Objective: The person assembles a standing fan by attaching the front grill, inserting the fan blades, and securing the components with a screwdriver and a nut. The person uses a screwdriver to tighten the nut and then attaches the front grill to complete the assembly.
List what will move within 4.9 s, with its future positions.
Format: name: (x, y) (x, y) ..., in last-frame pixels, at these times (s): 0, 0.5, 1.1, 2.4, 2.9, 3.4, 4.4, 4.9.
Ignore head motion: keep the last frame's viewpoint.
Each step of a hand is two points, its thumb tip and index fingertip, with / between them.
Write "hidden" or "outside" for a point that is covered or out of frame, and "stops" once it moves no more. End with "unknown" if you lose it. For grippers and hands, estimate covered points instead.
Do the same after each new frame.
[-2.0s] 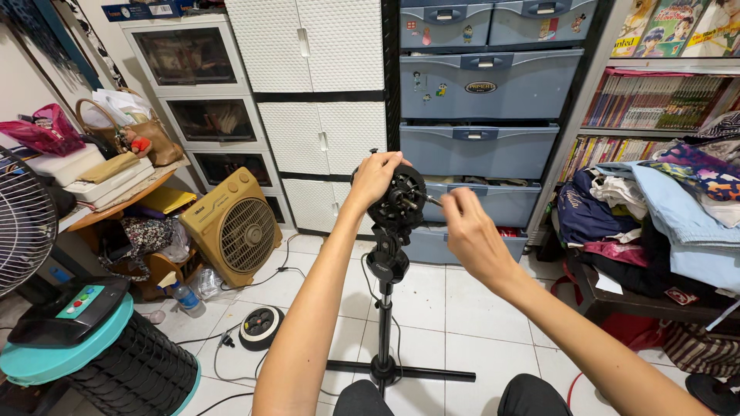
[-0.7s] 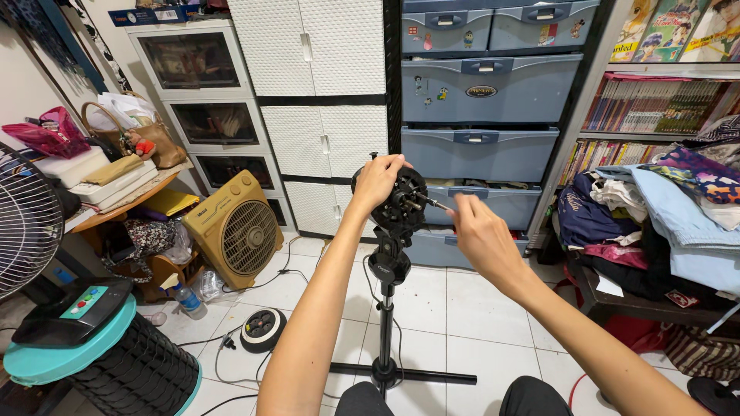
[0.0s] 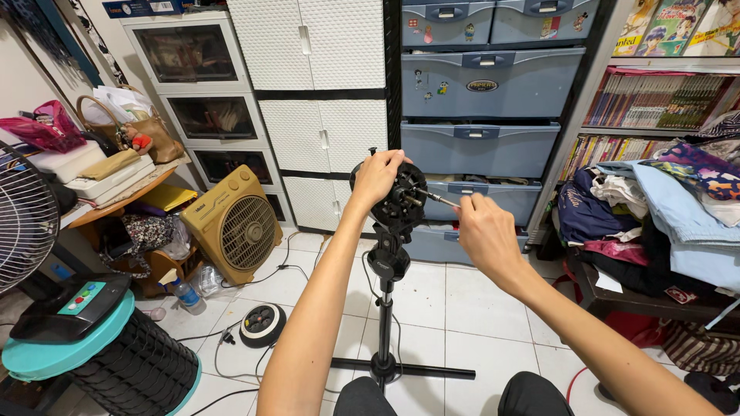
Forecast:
metal screwdriver: (449, 203) (445, 201) (445, 199) (444, 189) (427, 195) stops
right hand: (457, 211)/(466, 212) (469, 219)/(466, 211) (464, 216)/(461, 206) (421, 194)/(425, 193) (414, 191)/(419, 189) (415, 192)/(422, 190) stops

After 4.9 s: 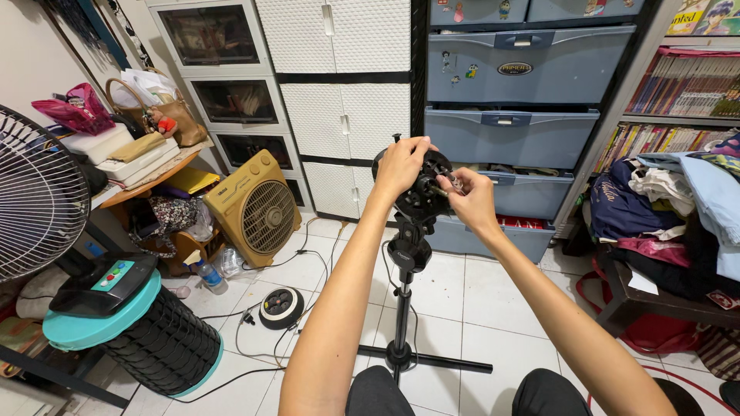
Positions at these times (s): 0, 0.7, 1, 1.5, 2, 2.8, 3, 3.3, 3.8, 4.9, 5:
metal screwdriver: (457, 184) (455, 185) (492, 187) (507, 332) outside (520, 311) (502, 247) (465, 227) (460, 225) (457, 221) (458, 219)
left hand: (427, 138)/(435, 152) (427, 138)/(434, 152) (426, 138)/(433, 151) (435, 146)/(437, 155) (435, 142)/(439, 151) (435, 157)/(440, 156) (432, 154)/(435, 155) (424, 152)/(431, 155) stops
right hand: (440, 180)/(448, 185) (442, 180)/(447, 179) (472, 182)/(473, 181) (494, 332)/(487, 330) outside (523, 313)/(516, 320) (511, 261)/(506, 257) (475, 234)/(468, 223) (465, 228)/(461, 221) (467, 225)/(471, 229) (469, 225)/(475, 233)

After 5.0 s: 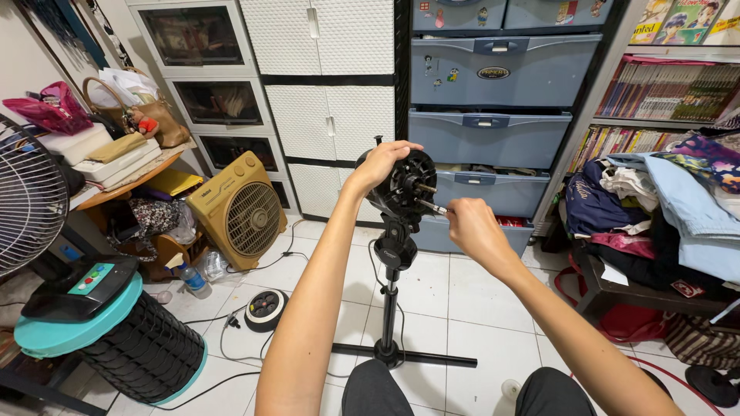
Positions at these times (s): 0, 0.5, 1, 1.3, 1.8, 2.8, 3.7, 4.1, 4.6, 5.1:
left hand: (407, 150)/(420, 150) (402, 144)/(420, 154) (401, 141)/(418, 152) (400, 141)/(418, 152) (364, 161)/(361, 165) (420, 197)/(434, 194) (428, 197)/(437, 193) (430, 196)/(438, 194) (429, 198)/(437, 193) (429, 201)/(438, 199)
right hand: (452, 216)/(457, 223) (445, 217)/(460, 223) (442, 216)/(457, 216) (455, 217)/(453, 214) (454, 217)/(451, 214) (455, 212)/(452, 210) (457, 226)/(443, 215) (458, 226)/(448, 213) (454, 223)/(454, 207) (454, 217)/(455, 212)

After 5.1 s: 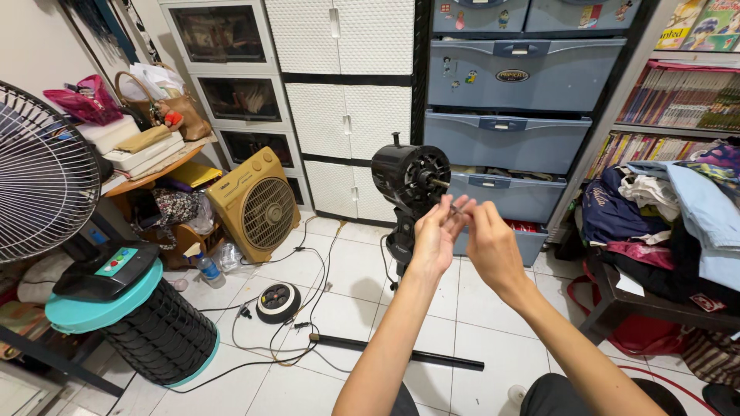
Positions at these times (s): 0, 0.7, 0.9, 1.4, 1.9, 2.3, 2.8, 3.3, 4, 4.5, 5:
metal screwdriver: (459, 211) (460, 213) (459, 208) (462, 214) (460, 217) (447, 213) (442, 212) (443, 206) (435, 201) (428, 205) (445, 200)
left hand: (443, 203)/(451, 201) (446, 204)/(452, 194) (439, 200)/(449, 199) (440, 202)/(451, 196) (443, 204)/(452, 195) (430, 201)/(441, 191) (427, 200)/(437, 190) (425, 199)/(435, 190) (414, 193)/(429, 199) (395, 164)/(386, 146) (405, 188)/(378, 149)
right hand: (468, 218)/(469, 214) (468, 218)/(471, 210) (474, 231)/(459, 209) (467, 221)/(472, 204) (468, 227)/(466, 216) (463, 228)/(457, 218) (456, 225)/(453, 215) (457, 218)/(450, 207) (446, 213)/(450, 214) (434, 211)/(449, 221) (462, 216)/(468, 216)

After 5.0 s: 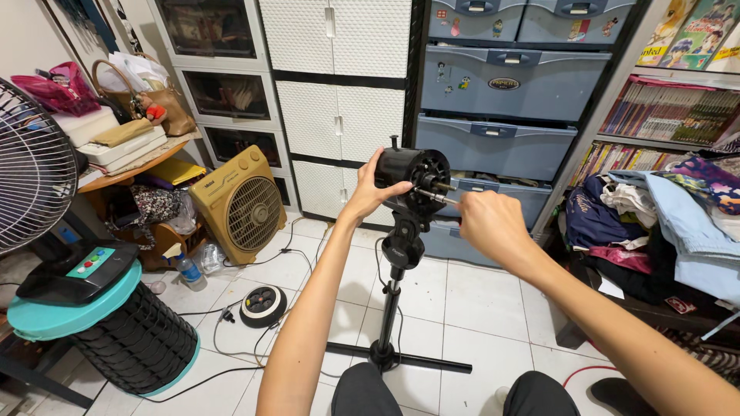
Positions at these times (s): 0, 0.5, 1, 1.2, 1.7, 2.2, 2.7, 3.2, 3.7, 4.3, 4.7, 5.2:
metal screwdriver: (449, 201) (445, 196) (437, 192) (433, 193) (436, 192) (457, 195) (459, 195) (462, 193) (452, 194) (446, 202) (450, 209) (450, 211)
left hand: (407, 188)/(378, 148) (406, 186)/(378, 149) (407, 187)/(378, 149) (406, 187)/(378, 149) (409, 185)/(376, 149) (410, 185)/(374, 148) (409, 185)/(373, 148) (408, 182)/(373, 148) (421, 195)/(428, 186) (424, 194)/(425, 186) (429, 212)/(448, 189) (435, 213)/(447, 190)
right hand: (466, 217)/(472, 218) (468, 211)/(468, 202) (440, 196)/(454, 212) (436, 195)/(454, 205) (450, 202)/(455, 204) (449, 201)/(440, 191) (448, 199)/(444, 192) (451, 201)/(445, 192) (442, 202)/(433, 190) (455, 209)/(462, 204) (459, 217)/(458, 209) (465, 217)/(458, 208)

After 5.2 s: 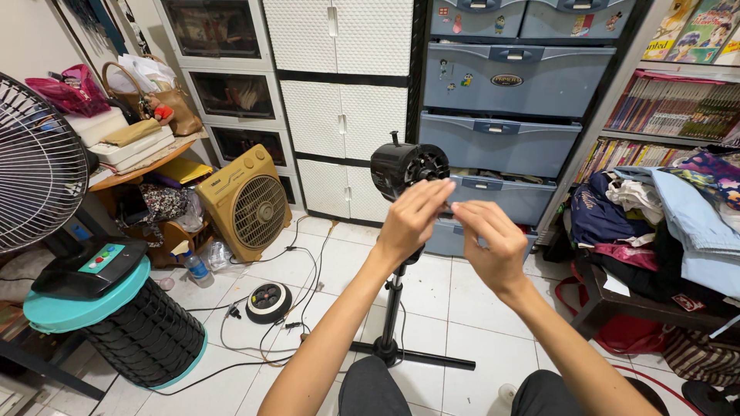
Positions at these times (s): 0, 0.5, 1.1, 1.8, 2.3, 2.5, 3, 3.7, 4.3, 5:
metal screwdriver: (449, 208) (448, 204) (446, 207) (446, 206) (445, 204) (449, 204) (445, 203) (437, 201) (395, 226) (382, 271)
left hand: (434, 210)/(446, 188) (438, 204)/(441, 193) (440, 207)/(442, 194) (435, 207)/(448, 189) (426, 205)/(443, 191) (430, 202)/(440, 189) (433, 199)/(436, 189) (430, 202)/(435, 182) (411, 215)/(406, 208) (409, 267)/(405, 262)
right hand: (463, 215)/(456, 205) (463, 217)/(457, 210) (461, 218)/(454, 212) (460, 216)/(452, 204) (461, 217)/(451, 204) (460, 210)/(459, 199) (451, 213)/(455, 204) (454, 211)/(447, 191) (453, 207)/(459, 197) (409, 187)/(414, 184)

